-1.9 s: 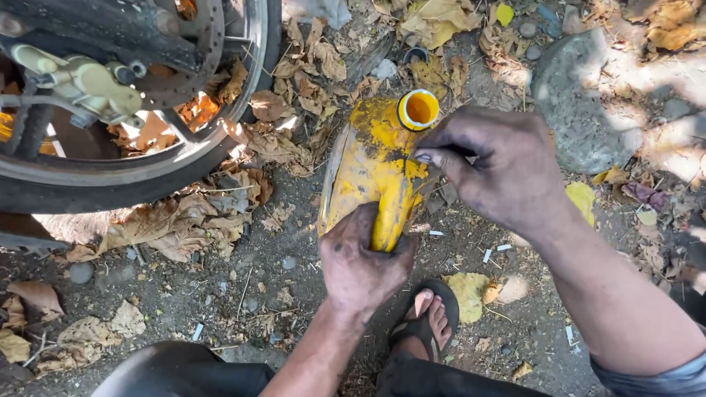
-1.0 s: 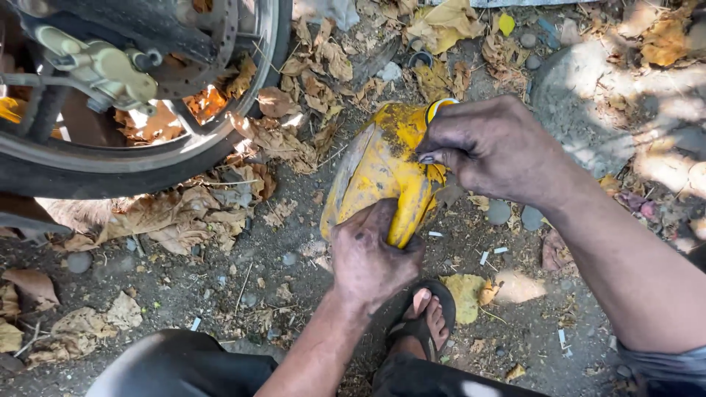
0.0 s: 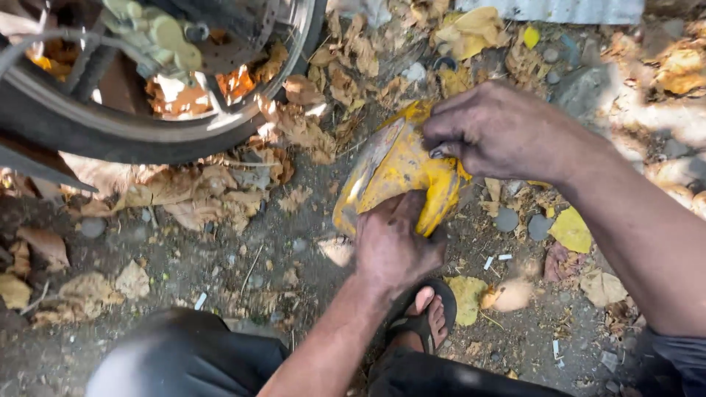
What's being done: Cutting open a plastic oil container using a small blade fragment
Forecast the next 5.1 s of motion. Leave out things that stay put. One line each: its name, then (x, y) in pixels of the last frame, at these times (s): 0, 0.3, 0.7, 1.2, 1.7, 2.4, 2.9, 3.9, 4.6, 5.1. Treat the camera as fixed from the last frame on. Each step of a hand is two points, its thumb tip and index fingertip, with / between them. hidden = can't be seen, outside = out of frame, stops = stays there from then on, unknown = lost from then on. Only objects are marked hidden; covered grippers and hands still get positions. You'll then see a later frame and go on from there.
yellow plastic oil container: (397, 171) (395, 176) (389, 178) (386, 181) (388, 183) (393, 184) (457, 178) (456, 171) stops
left hand: (429, 229)/(423, 193) (432, 233)/(423, 193) (429, 232)/(422, 192) (440, 231)/(424, 204) (433, 226)/(425, 205) (448, 226)/(424, 202) (428, 175)/(428, 164) (412, 172)/(427, 160) (421, 164)/(433, 151) (421, 159)/(433, 150)
right hand: (460, 146)/(430, 144) (454, 143)/(433, 154) (454, 140)/(420, 156) (429, 163)/(410, 165) (435, 167)/(410, 167) (430, 169)/(409, 168) (501, 248)/(504, 236) (405, 267)/(419, 232) (403, 262)/(424, 228) (407, 261)/(424, 225)

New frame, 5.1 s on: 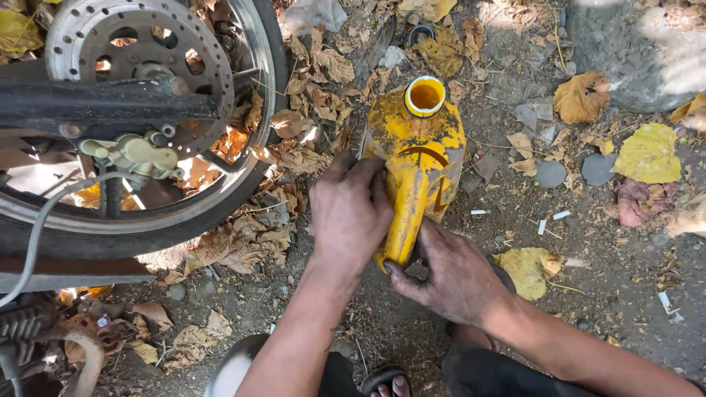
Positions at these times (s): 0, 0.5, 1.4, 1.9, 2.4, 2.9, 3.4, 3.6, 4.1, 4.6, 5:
yellow plastic oil container: (415, 165) (416, 166) (408, 173) (405, 173) (408, 169) (399, 177) (399, 177) (399, 177) (393, 172) stops
left hand: (370, 174)/(381, 159) (365, 188)/(379, 166) (360, 204)/(370, 183) (353, 216)/(364, 192) (350, 215)/(352, 196) (361, 218)/(361, 207) (357, 219)/(366, 227) (354, 213)/(353, 207) (353, 214)/(352, 200) (363, 207)/(361, 198) (349, 213)/(351, 200)
right hand: (394, 275)/(404, 232) (396, 273)/(404, 229) (389, 281)/(398, 228) (389, 281)/(397, 231) (390, 275)/(400, 232) (466, 138)/(471, 114) (467, 165)/(441, 90) (450, 174)/(413, 111) (406, 242)/(379, 224) (390, 247)/(375, 224) (393, 243)/(375, 224)

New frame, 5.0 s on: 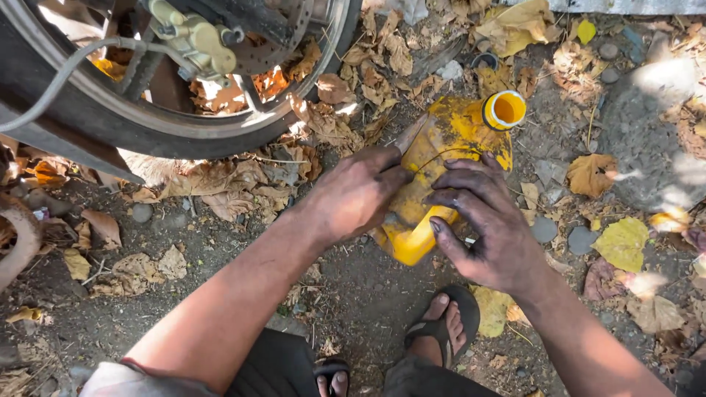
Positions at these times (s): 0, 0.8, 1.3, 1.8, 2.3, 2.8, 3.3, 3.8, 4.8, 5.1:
yellow plastic oil container: (447, 168) (447, 169) (438, 172) (443, 173) (439, 172) (439, 172) (437, 175) stops
left hand: (396, 187)/(404, 177) (370, 192)/(397, 175) (377, 181)/(388, 171) (392, 183)/(381, 181) (380, 181)/(386, 182) (390, 176)/(389, 189) (387, 178)/(387, 191) (391, 178)/(393, 191) stops
right hand: (437, 229)/(430, 204) (435, 232)/(433, 213) (432, 229)/(432, 215) (431, 232)/(429, 211) (429, 230)/(428, 211) (425, 230)/(425, 214) (422, 235)/(428, 221) stops

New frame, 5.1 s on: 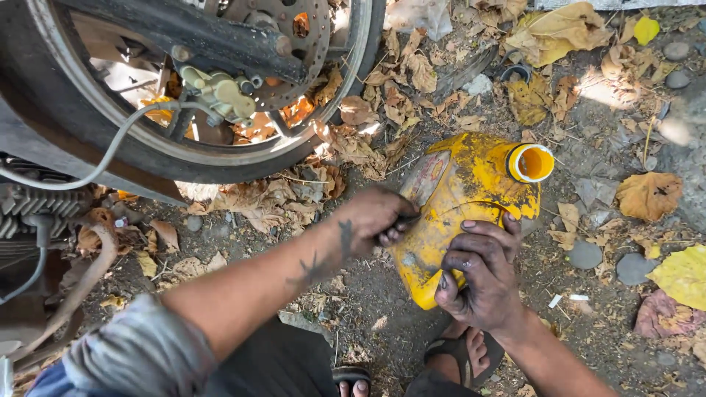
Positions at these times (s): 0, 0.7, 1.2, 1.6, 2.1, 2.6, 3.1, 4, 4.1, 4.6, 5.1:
yellow plastic oil container: (460, 210) (462, 205) (457, 209) (459, 208) (452, 218) (466, 215) (478, 213) (502, 262) (496, 257) (465, 209) (479, 198)
small metal blade fragment: hidden hidden hidden hidden (370, 212) (510, 215) (693, 218) hidden hidden hidden (521, 228)
left hand: (416, 211)/(414, 219) (413, 209)/(413, 215) (417, 209)/(415, 215) (411, 214)/(415, 222) (358, 196)/(368, 199) (440, 220)/(451, 198) (503, 252)/(509, 270) (476, 209)/(463, 195) (456, 202)/(438, 195) (416, 214)/(416, 207) (440, 261)/(452, 215)
right hand: (440, 272)/(445, 265) (439, 276)/(452, 268) (438, 276)/(472, 274) (428, 281)/(470, 273) (415, 298)/(461, 261) (489, 205)/(500, 154) (661, 228)/(680, 194) (520, 336)/(539, 319) (535, 315)/(555, 301) (526, 196)/(533, 171) (546, 249)/(530, 228)

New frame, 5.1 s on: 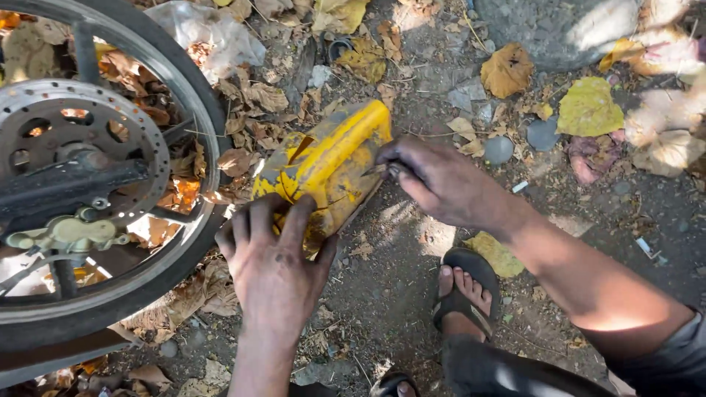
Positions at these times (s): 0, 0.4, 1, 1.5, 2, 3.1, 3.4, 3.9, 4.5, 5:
yellow plastic oil container: (323, 171) (320, 162) (324, 167) (322, 162) (319, 164) (327, 159) (329, 159) (333, 159) (349, 157) (346, 161)
small metal blade fragment: (373, 170) (364, 179) (376, 154) hidden hidden hidden (377, 190) (375, 190) (381, 201) (379, 210)
left hand: (334, 237)/(310, 199) (332, 232)/(318, 200) (343, 228)/(336, 190) (330, 226)/(333, 198) (326, 225)/(331, 202) (328, 215)/(332, 197) (332, 220)/(334, 201) (341, 203)/(353, 195) (350, 219)/(374, 196) (352, 213)/(365, 199)
right hand: (399, 172)/(380, 164) (382, 188)/(366, 167) (393, 167)/(383, 152) (380, 181)/(354, 167) (373, 177)/(359, 184) (391, 180)/(368, 181) (391, 194)/(379, 185) (392, 195)/(385, 183) (394, 210)/(388, 195) (384, 213)/(379, 202)

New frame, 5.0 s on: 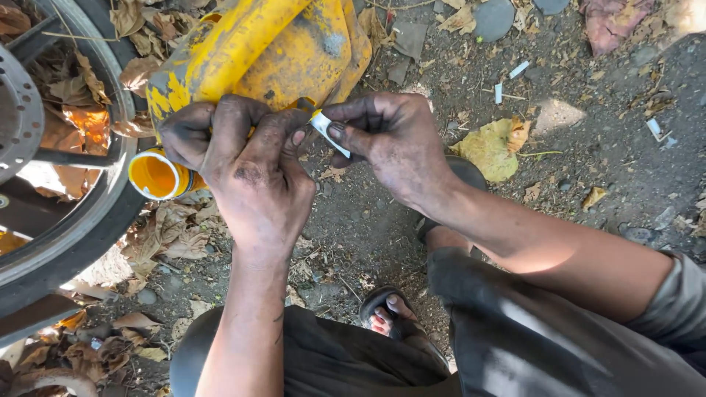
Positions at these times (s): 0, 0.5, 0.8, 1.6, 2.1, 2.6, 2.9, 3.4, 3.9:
yellow plastic oil container: (256, 64) (271, 61) (269, 64) (229, 86) (151, 116) (164, 122) (154, 128) (154, 136) (143, 124)
small metal blade fragment: (329, 132) (323, 147) (316, 156) (284, 148) (225, 125) (234, 144) (247, 181) (243, 196) (246, 159)
left hand: (283, 144)/(298, 122) (295, 141)/(306, 124) (297, 134)/(301, 124) (180, 142)/(136, 140) (168, 167)/(111, 213) (180, 173)/(129, 217) (166, 163)/(107, 224) (155, 182)/(110, 219) (187, 236)/(121, 205)
right hand: (336, 136)/(327, 122) (325, 136)/(319, 121) (312, 145)/(310, 130) (291, 154)/(293, 129) (246, 137)/(229, 119) (247, 137)/(233, 136) (269, 184)/(250, 168) (268, 207)/(257, 201) (284, 180)/(269, 159)

